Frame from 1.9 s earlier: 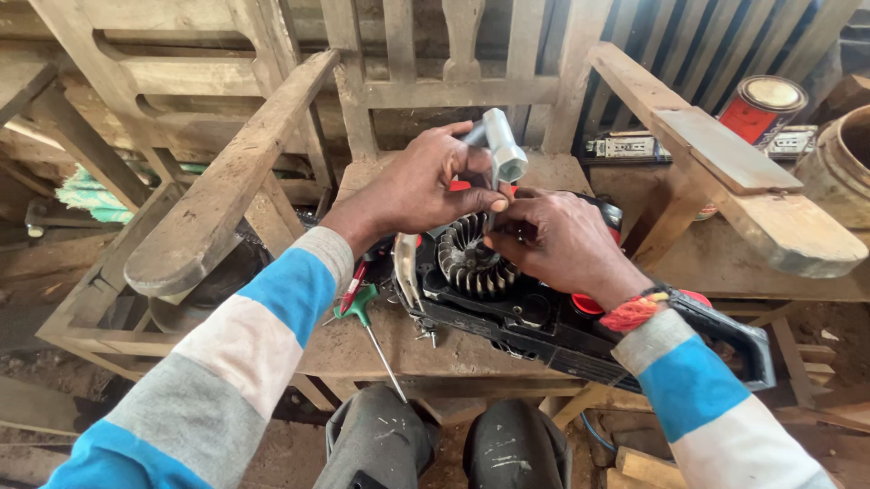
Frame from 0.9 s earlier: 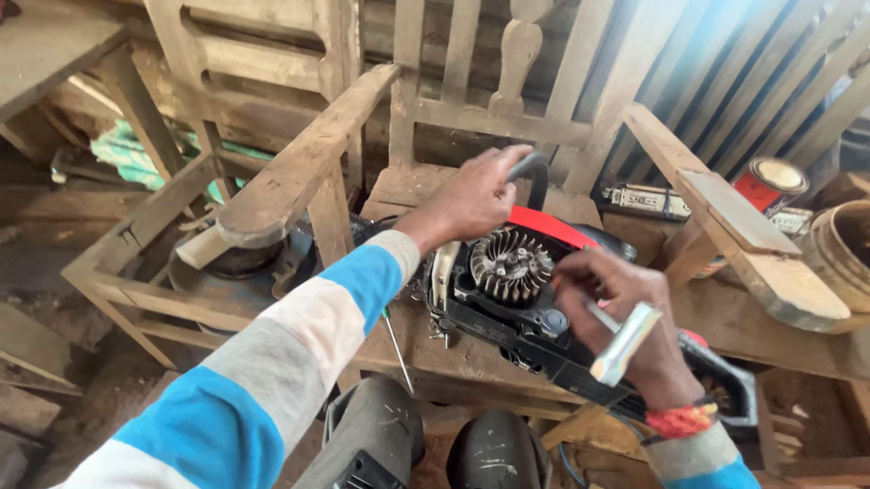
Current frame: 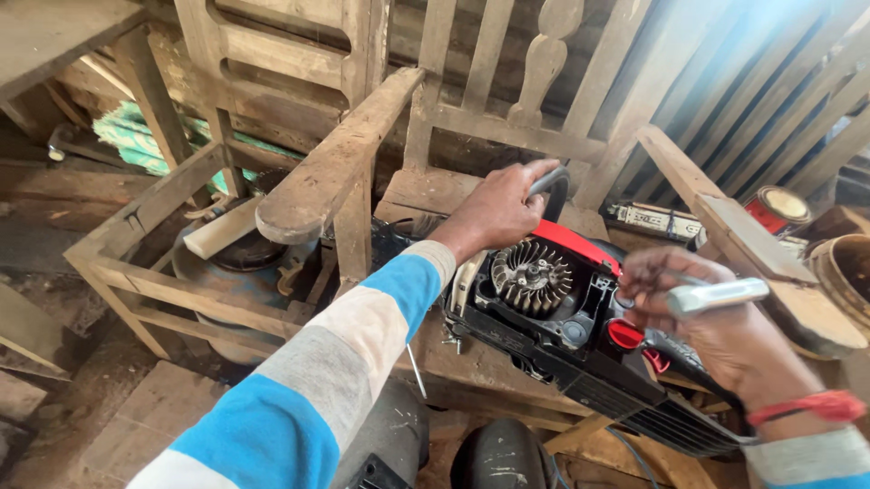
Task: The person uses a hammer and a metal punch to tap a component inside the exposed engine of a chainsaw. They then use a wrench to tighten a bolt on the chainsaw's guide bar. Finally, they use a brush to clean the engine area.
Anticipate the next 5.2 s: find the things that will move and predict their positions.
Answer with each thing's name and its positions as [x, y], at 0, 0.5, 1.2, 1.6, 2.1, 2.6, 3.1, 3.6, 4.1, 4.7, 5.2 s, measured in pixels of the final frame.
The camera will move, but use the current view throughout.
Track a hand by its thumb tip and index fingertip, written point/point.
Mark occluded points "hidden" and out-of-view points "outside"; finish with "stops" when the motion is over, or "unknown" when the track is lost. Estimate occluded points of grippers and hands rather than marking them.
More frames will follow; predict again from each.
silver T-shaped socket wrench: [696, 296] [689, 318] [655, 306] [582, 325] [576, 319] [576, 315] [583, 318] [589, 319] [594, 325] [578, 330] [582, 326]
right hand: [641, 303]/[633, 274] [691, 273]/[637, 266] [637, 352]/[672, 261] [575, 345]/[581, 305] [592, 340]/[575, 297] [590, 342]/[573, 295] [596, 334]/[575, 294] [604, 328]/[570, 292] [606, 340]/[574, 301] [583, 340]/[572, 302] [587, 341]/[574, 300]

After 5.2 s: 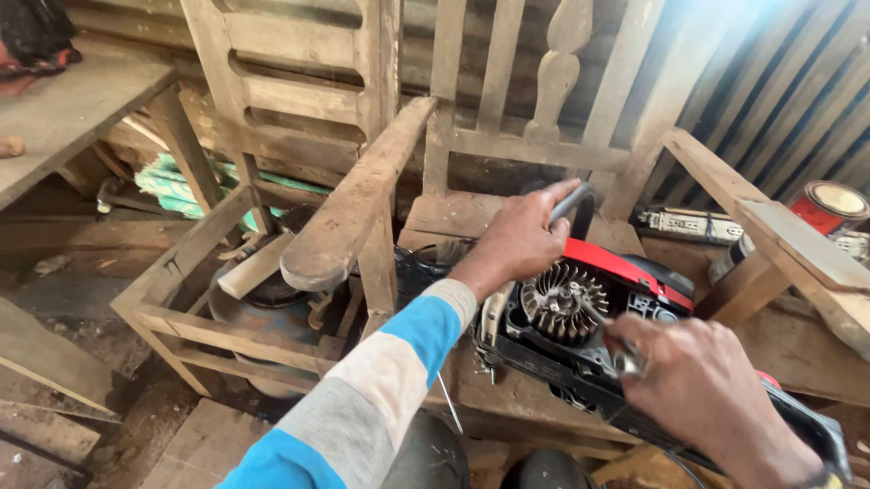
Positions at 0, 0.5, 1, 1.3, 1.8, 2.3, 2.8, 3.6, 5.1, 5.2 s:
silver T-shaped socket wrench: [617, 350] [633, 340] [640, 336] [639, 325] [638, 324] [644, 334] [655, 308] [661, 310] [650, 315] [641, 326]
red and black chainsaw: [595, 334] [598, 336] [601, 336] [607, 335] [604, 338] [606, 336] [608, 335] [625, 332] stops
left hand: [566, 221]/[576, 176] [563, 222]/[574, 178] [560, 222]/[572, 180] [562, 223]/[573, 180] [562, 224]/[573, 179] [561, 223]/[573, 181] [560, 222]/[573, 179] [537, 277]/[575, 269] [543, 287]/[558, 285] [543, 286]/[557, 287]
right hand: [625, 366]/[607, 323] [643, 360]/[615, 318] [643, 352]/[622, 318] [658, 344]/[623, 311] [666, 342]/[624, 315] [625, 341]/[621, 320] [631, 308]/[634, 316] [637, 307]/[642, 319] [671, 343]/[629, 301] [663, 347]/[633, 314]

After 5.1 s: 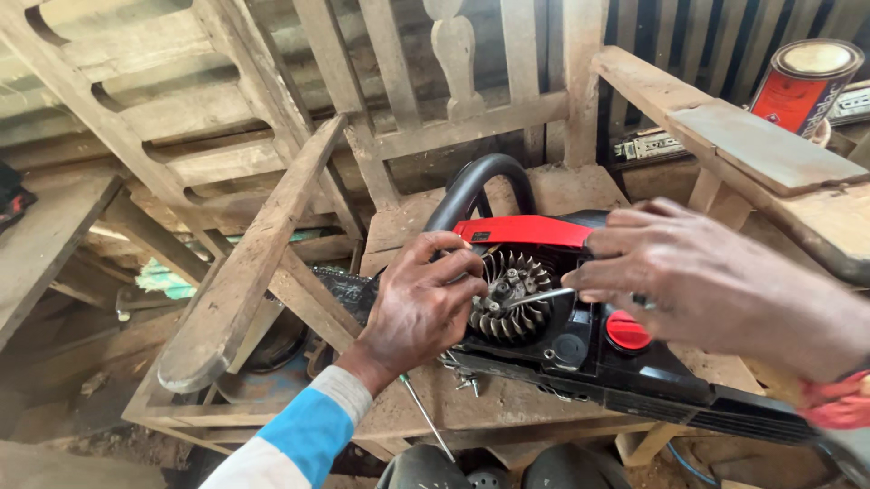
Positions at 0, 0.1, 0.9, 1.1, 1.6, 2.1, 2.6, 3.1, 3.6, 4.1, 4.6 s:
silver T-shaped socket wrench: [598, 289] [591, 305] [571, 273] [589, 264] [531, 317] [584, 289] [572, 329] [533, 299] [499, 272] [487, 286] [517, 228]
red and black chainsaw: [564, 319] [564, 320] [564, 324] [556, 330] [547, 336] [550, 334] [555, 338] [561, 343] [567, 334] stops
left hand: [467, 298]/[479, 292] [466, 297]/[478, 294] [464, 298]/[471, 292] [446, 294]/[480, 264] [440, 322]/[424, 250] [446, 322]/[426, 247] [465, 243]/[483, 220] [465, 240]/[483, 218] [475, 241]/[486, 209] [478, 247]/[487, 219] [470, 240]/[489, 228]
right hand: [631, 314]/[570, 281] [622, 322]/[580, 294] [580, 297]/[565, 300] [565, 272]/[570, 262] [505, 325]/[513, 304] [573, 309]/[590, 295] [601, 352]/[542, 308] [551, 304]/[523, 304] [514, 292]/[495, 273] [488, 328]/[470, 279] [480, 215]/[508, 174]

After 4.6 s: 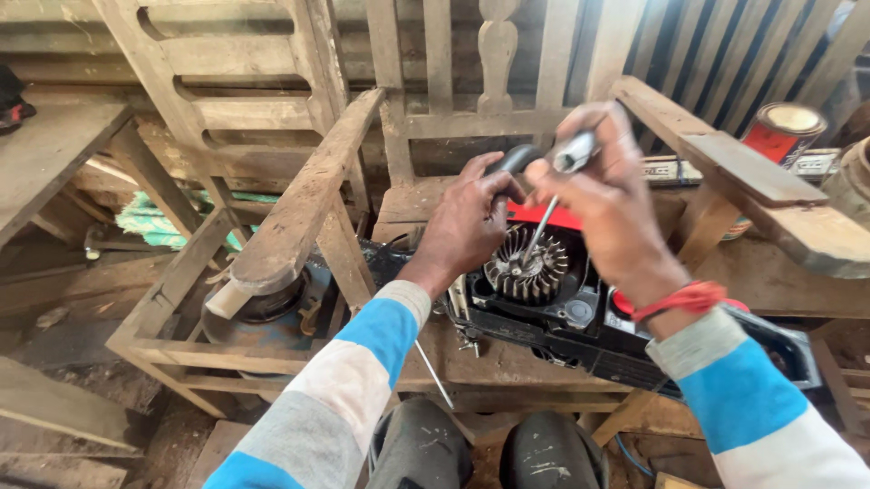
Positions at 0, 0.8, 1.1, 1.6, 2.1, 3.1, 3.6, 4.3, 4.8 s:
silver T-shaped socket wrench: [561, 183] [544, 226] [543, 233] [532, 236] [523, 234] [537, 206] [546, 203] [567, 196] [537, 221]
red and black chainsaw: [574, 296] [547, 304] [543, 305] [547, 307] [536, 303] [543, 303] [560, 293] stops
right hand: [533, 168]/[562, 137] [576, 137]/[560, 195] [581, 149]/[565, 204] [547, 170]/[535, 214] [549, 198]/[527, 210] [571, 166]/[557, 166] [533, 185]/[550, 143] [575, 215]/[559, 198] [561, 233]/[539, 224]

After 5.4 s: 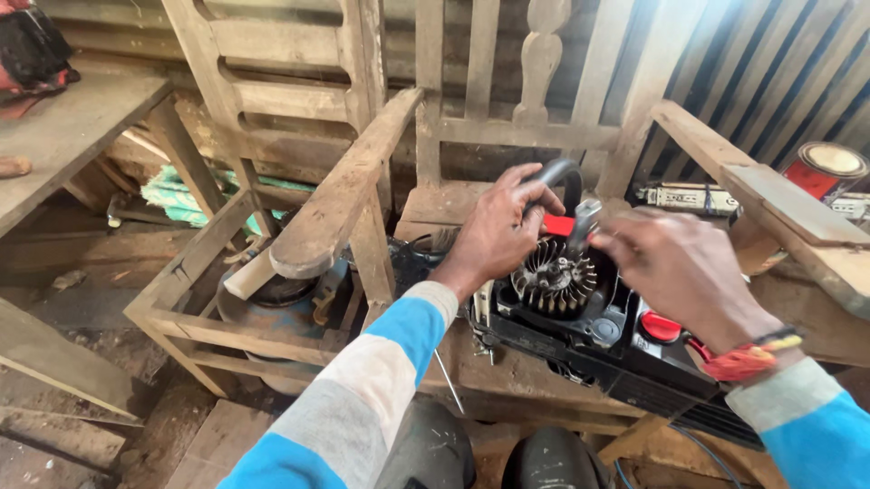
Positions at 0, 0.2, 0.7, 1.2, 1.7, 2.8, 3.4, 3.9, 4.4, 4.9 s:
silver T-shaped socket wrench: [589, 228] [607, 222] [616, 240] [585, 223] [655, 180] [632, 211] [625, 219] [632, 211] stops
left hand: [538, 207]/[554, 202] [537, 209]/[554, 204] [537, 208]/[553, 203] [537, 208]/[555, 206] [538, 208]/[555, 209] [541, 212]/[558, 211] [562, 197]/[568, 192] [556, 190]/[573, 197] stops
right hand: [600, 240]/[599, 224] [623, 222]/[616, 235] [617, 220]/[605, 250] [607, 245]/[600, 234] [651, 189]/[633, 187] [594, 247]/[596, 239] [587, 251]/[593, 245] [575, 248]/[588, 241] [578, 251]/[584, 249] [584, 252]/[597, 267]

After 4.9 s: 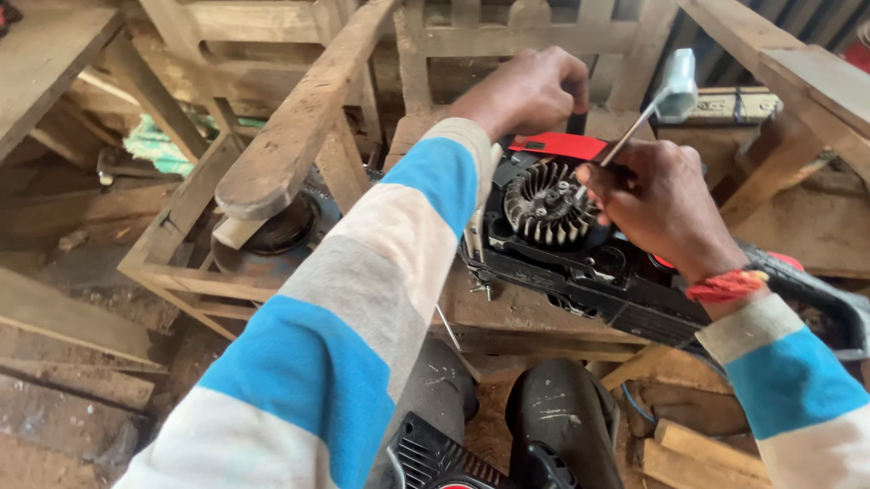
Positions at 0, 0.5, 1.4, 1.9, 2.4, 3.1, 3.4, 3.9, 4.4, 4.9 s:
silver T-shaped socket wrench: [646, 120] [649, 119] [648, 131] [669, 130] [661, 134] [659, 153] [654, 139] [654, 145] [650, 135] [677, 108]
left hand: [557, 104]/[577, 106] [555, 107]/[579, 105] [559, 104]/[586, 102] [569, 105]/[593, 104] [570, 108]/[595, 106] [572, 108]/[596, 104] [575, 105]/[597, 105] [581, 105]/[599, 105] [583, 103]/[598, 106] [574, 95]/[592, 95]
right hand: [582, 171]/[599, 188] [583, 174]/[600, 193] [589, 183]/[599, 192] [609, 177]/[605, 182] [596, 180]/[602, 188] [591, 183]/[604, 196] [588, 181]/[612, 192] [590, 180]/[608, 194] [589, 182]/[602, 193] [595, 158]/[603, 155]

